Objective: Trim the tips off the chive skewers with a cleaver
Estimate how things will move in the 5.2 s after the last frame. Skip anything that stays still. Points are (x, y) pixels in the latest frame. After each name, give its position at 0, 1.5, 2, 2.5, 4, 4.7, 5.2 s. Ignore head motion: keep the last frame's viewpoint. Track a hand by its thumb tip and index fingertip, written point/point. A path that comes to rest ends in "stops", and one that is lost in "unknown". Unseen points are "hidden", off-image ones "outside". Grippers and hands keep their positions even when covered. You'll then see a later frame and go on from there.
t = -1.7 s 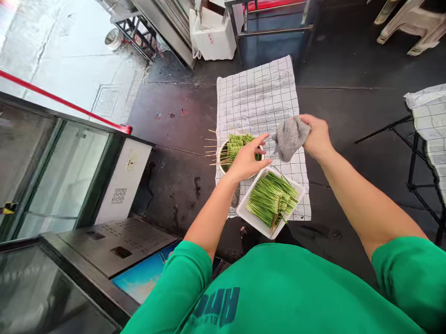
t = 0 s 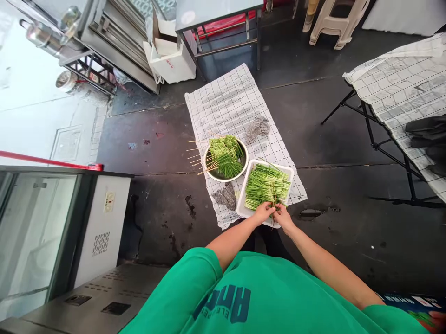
bunch of chive skewers: (268, 187) (262, 190) (256, 189) (250, 188) (196, 201) (231, 202) (223, 200)
right hand: (273, 211)/(274, 206) (282, 206)/(281, 201) (273, 198)/(275, 201) (254, 201)/(256, 203) (252, 200)/(254, 200) (237, 226)/(235, 224) (234, 220)/(229, 222)

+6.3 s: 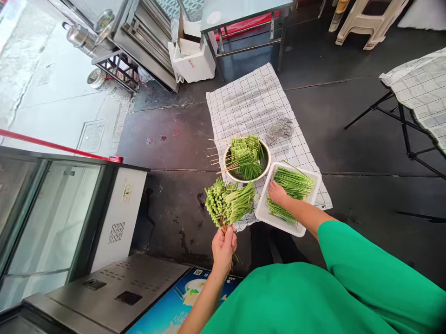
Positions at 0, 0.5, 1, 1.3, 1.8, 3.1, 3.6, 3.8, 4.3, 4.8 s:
bunch of chive skewers: (229, 202) (216, 208) (220, 216) (231, 214) (260, 209) (235, 199) (245, 207) (250, 208) (288, 211) (288, 208)
left hand: (233, 227)/(234, 231) (218, 232)/(222, 236) (224, 240)/(226, 243) (242, 236)/(244, 239) (268, 237)/(264, 232) (236, 220)/(231, 227) (246, 230)/(240, 234) (254, 228)/(246, 234) (292, 231)/(285, 230) (290, 228)/(284, 226)
right hand: (268, 195)/(265, 194) (264, 196)/(264, 198) (285, 210)/(290, 208) (301, 228)/(299, 229) (272, 242)/(265, 240) (291, 203)/(299, 205) (299, 208)/(309, 210) (305, 212)/(313, 217) (292, 232)/(294, 235) (289, 235)/(288, 236)

